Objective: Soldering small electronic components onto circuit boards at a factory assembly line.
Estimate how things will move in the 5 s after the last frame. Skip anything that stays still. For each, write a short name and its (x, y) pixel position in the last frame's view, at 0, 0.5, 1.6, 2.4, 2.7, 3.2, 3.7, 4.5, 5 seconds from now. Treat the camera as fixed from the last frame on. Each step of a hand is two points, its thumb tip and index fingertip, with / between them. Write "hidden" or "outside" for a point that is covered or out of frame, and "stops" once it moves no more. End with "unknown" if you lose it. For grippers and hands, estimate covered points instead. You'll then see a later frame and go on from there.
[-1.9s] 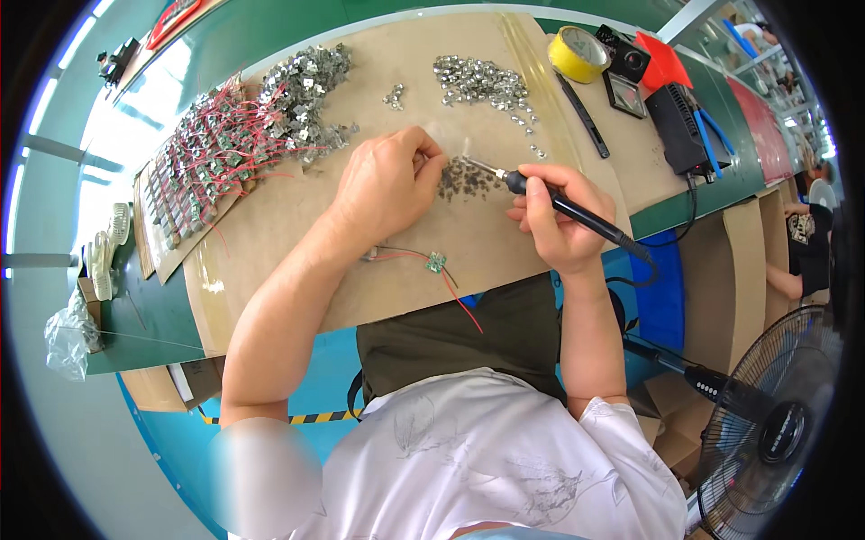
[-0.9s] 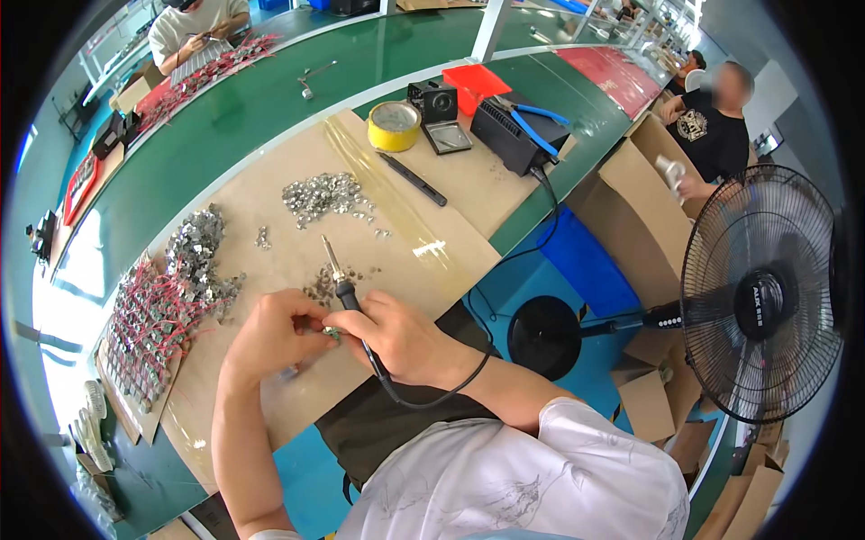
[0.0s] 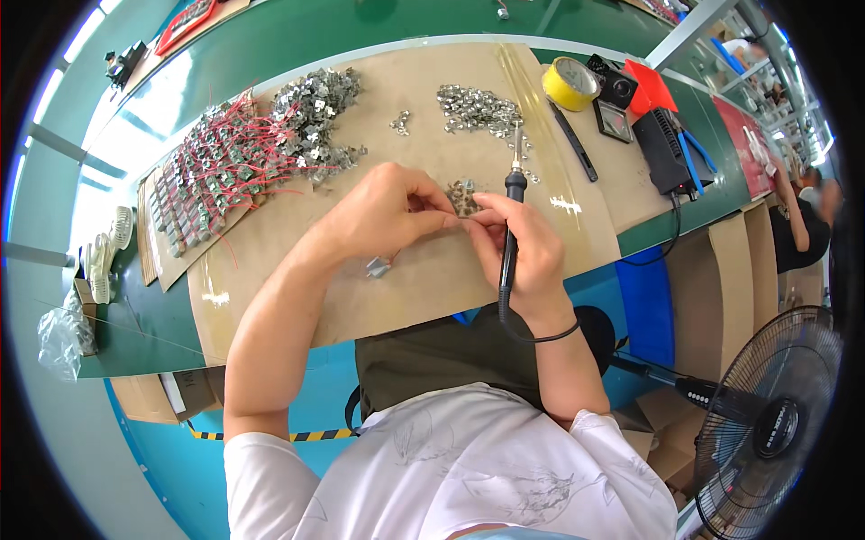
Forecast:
black soldering iron: (514, 216) (540, 217) (542, 223) (542, 220) (542, 219) (585, 196) (540, 187) (529, 197) (526, 197)
left hand: (444, 223)/(442, 213) (438, 192)/(433, 191) (442, 184)/(434, 184) (444, 185)/(437, 184) unknown
right hand: (476, 224)/(481, 199) (516, 223)/(517, 188) (523, 208)/(519, 192) unknown

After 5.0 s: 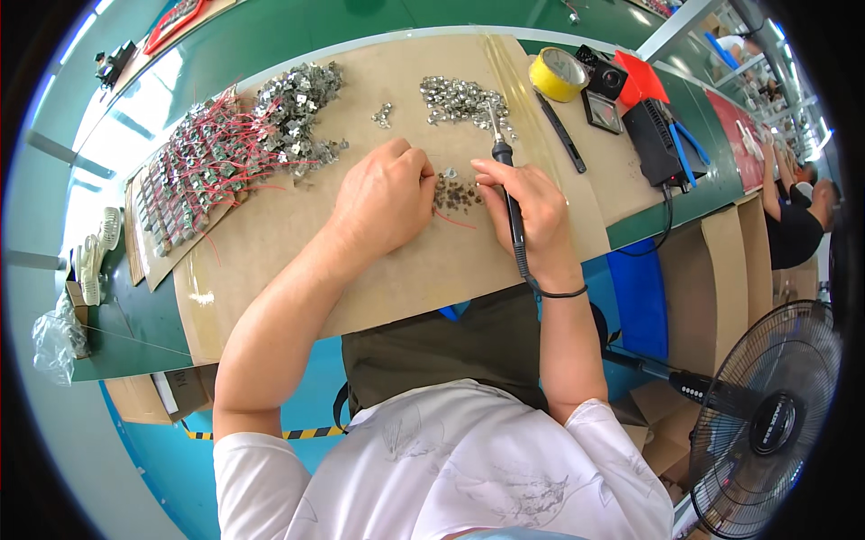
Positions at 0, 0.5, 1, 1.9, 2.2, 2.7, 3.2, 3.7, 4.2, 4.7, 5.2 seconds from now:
black soldering iron: (510, 189) (515, 192) (559, 235) stops
small green circuit board with red wires and battery: (439, 215) (380, 223) hidden hidden hidden hidden hidden hidden hidden (445, 174) (455, 185)
small square metal contact: (449, 173) (408, 149) (411, 147) (409, 146) (408, 146) (408, 147) (408, 147) (409, 145) hidden hidden hidden
left hand: (426, 179)/(420, 179) (399, 157)/(391, 146) (446, 185)/(440, 183) (443, 185)/(438, 183) (443, 186)/(437, 183) (445, 187)/(437, 184) (445, 189)/(437, 186) (447, 190)/(440, 184) (444, 172)/(438, 167) (430, 178)/(428, 173) (446, 190)/(441, 185)
right hand: (489, 189)/(481, 162) (498, 185)/(493, 157) (542, 217)/(537, 197) (531, 214)/(527, 202) (529, 216)/(527, 203) unknown

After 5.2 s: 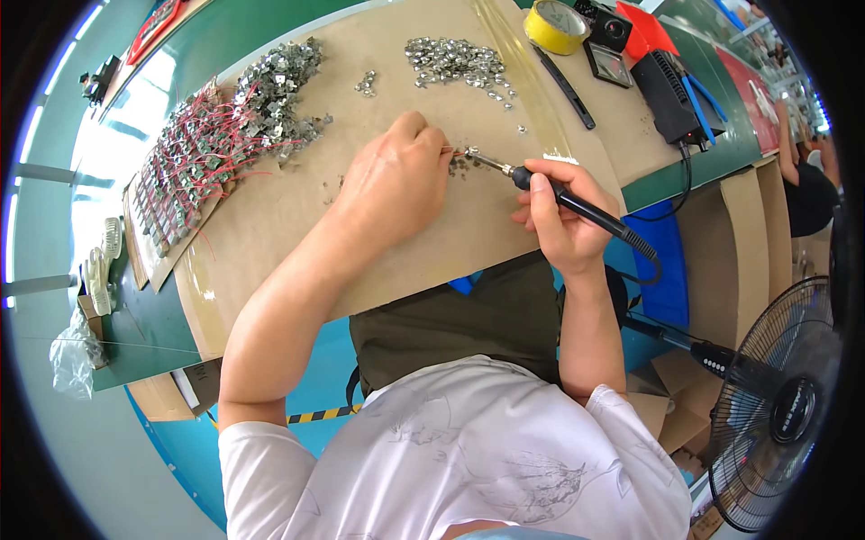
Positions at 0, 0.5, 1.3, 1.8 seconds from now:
black soldering iron: (561, 196) (563, 195) (565, 193) (499, 52)
left hand: (441, 156)/(436, 152) (441, 155)/(433, 155) (439, 157)/(434, 156) (444, 174)/(442, 163)

